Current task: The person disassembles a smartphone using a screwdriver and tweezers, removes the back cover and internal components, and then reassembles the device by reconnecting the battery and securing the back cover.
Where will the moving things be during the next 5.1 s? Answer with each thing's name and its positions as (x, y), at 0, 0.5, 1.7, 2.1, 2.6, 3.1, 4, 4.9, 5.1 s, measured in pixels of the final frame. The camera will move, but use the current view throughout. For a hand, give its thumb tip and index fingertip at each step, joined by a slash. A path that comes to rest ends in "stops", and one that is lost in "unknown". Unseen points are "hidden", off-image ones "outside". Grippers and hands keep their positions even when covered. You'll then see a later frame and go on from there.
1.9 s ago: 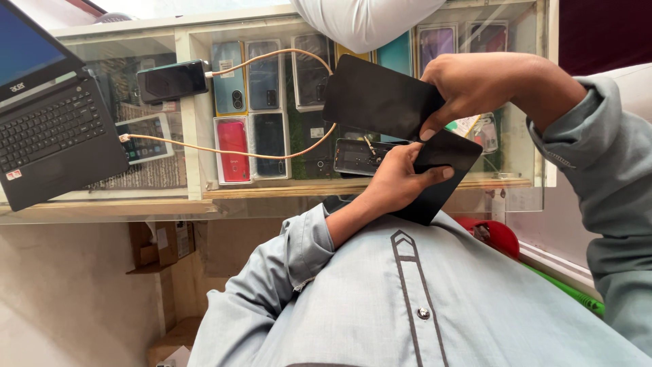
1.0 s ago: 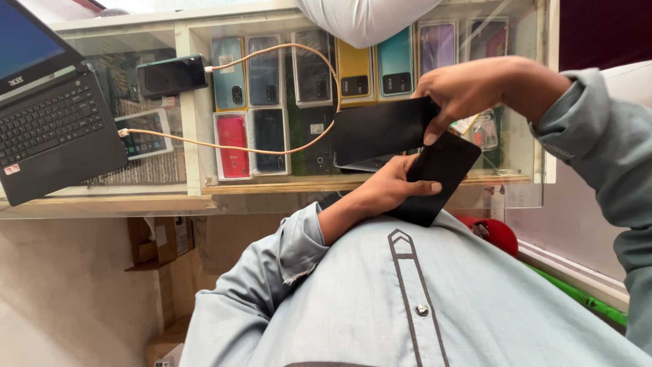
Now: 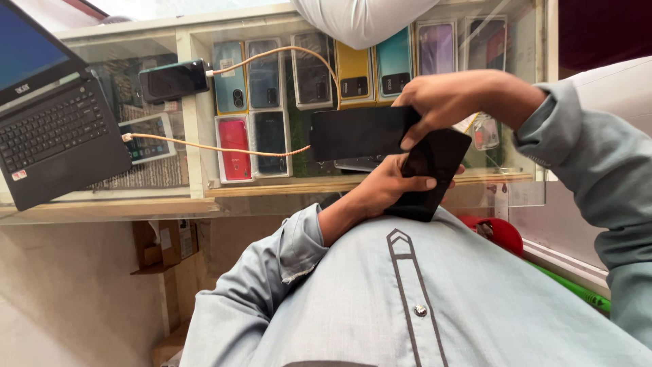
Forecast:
black smartphone with exposed internals: (430, 173) (419, 164) (418, 162) (406, 179) (409, 182) (405, 183) (423, 187) (424, 172) (418, 171)
black screen protector sheet with yellow logo: (363, 134) (420, 49) (500, 76) (482, 71) (527, 99) (516, 114) (517, 262) (453, 238) (440, 231)
left hand: (436, 183)/(451, 164) (427, 174)/(439, 150) (441, 153)/(416, 111) (428, 142)/(402, 119) (424, 152)/(407, 129) (411, 150)/(404, 124) (459, 190)/(411, 148) (441, 163)/(423, 133) (435, 149)/(424, 119)
right hand: (406, 148)/(404, 133) (430, 117)/(431, 108) (438, 125)/(441, 119) (428, 126)/(429, 123) (441, 137)/(441, 136) (433, 155)/(431, 152) (456, 195)/(478, 188) (461, 202)/(456, 166) (452, 203)/(447, 160)

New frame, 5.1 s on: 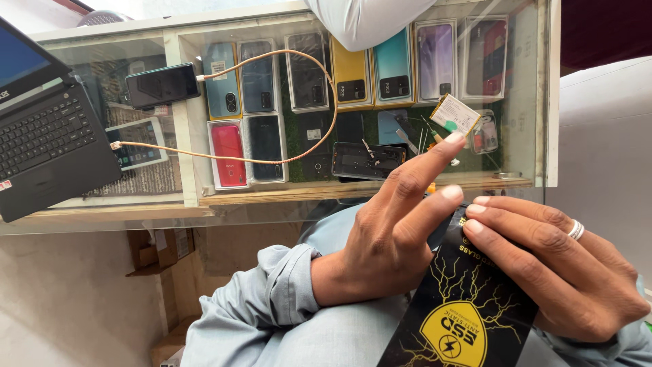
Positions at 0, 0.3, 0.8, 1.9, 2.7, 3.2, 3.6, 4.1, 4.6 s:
black smartphone with exposed internals: (438, 234) (446, 235) (445, 229) (376, 202) (377, 212) (378, 221) (373, 218) (374, 212) (378, 212)
black screen protector sheet with yellow logo: (465, 306) (477, 313) (536, 302) (493, 133) (483, 127) stops
metal tweezers: (422, 141) (422, 141) (422, 141) (422, 141) (422, 141) (422, 141) (422, 141) (422, 141) (464, 139)
left hand: (455, 203)/(447, 183) (463, 215)/(452, 185) (479, 227)/(447, 183) (350, 167)/(367, 145) (348, 170)/(371, 161) (348, 183)/(373, 167) (341, 186)/(361, 162) (347, 181)/(359, 153) (373, 201)/(362, 159)
right hand: (473, 262)/(470, 218) (478, 251)/(481, 211) (480, 230)/(476, 194) (464, 157)/(475, 150) (476, 154)/(489, 150) (437, 177)/(446, 172) (427, 169)/(442, 164) (420, 170)/(431, 153) (448, 154)/(446, 140)

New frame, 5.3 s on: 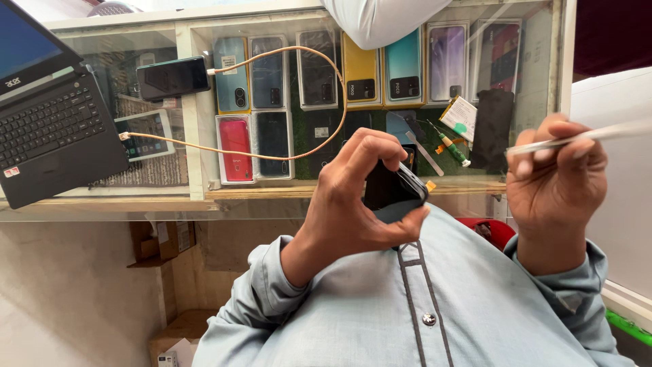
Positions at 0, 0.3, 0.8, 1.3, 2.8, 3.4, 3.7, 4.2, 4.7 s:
black smartphone with exposed internals: (393, 190) (410, 198) (424, 217) (425, 220) (428, 225) stops
metal tweezers: (581, 137) (568, 154) (521, 244) (512, 275) (495, 280) (527, 276) (534, 241) (524, 284) (502, 281)
left hand: (420, 206)/(396, 160) (435, 211)/(401, 166) (450, 227)/(421, 181) (455, 236)/(418, 193) (463, 227)/(420, 202) (459, 222)/(423, 199) (455, 228)/(422, 202) (457, 222)/(423, 198) (462, 224)/(425, 200)
right hand: (581, 151)/(554, 145) (560, 165)/(555, 149) (493, 227)/(527, 218) (458, 244)/(500, 243) (453, 242)/(492, 251) (456, 226)/(491, 225) (472, 216)/(503, 212) (459, 230)/(494, 227) (446, 231)/(483, 234)

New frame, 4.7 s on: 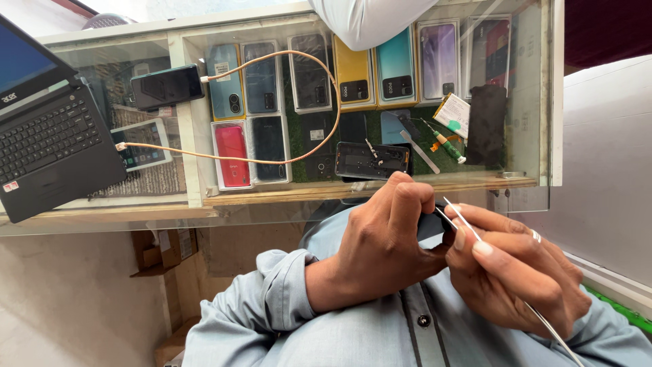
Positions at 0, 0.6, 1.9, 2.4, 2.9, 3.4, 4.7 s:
black smartphone with exposed internals: (432, 226) (433, 227) (439, 237) (454, 248) (450, 239) (403, 207) (425, 222)
black screen protector sheet with yellow logo: (486, 126) (486, 126) (486, 126) (486, 126) (486, 126) (486, 126) (582, 95)
metal tweezers: (509, 282) (519, 285) (549, 211) (567, 227) (554, 194) hidden (445, 164)
left hand: (465, 225)/(428, 202) (462, 221)/(426, 199) (461, 240)/(423, 218) (474, 251)/(442, 226) (469, 246)/(447, 208) (430, 214)/(392, 175) (451, 233)/(419, 191)
right hand: (450, 233)/(487, 236) (452, 229)/(478, 222) (485, 206)/(506, 204) (500, 221)/(519, 217) (490, 197)/(506, 194) (463, 139)/(471, 150) (529, 125)/(533, 122)

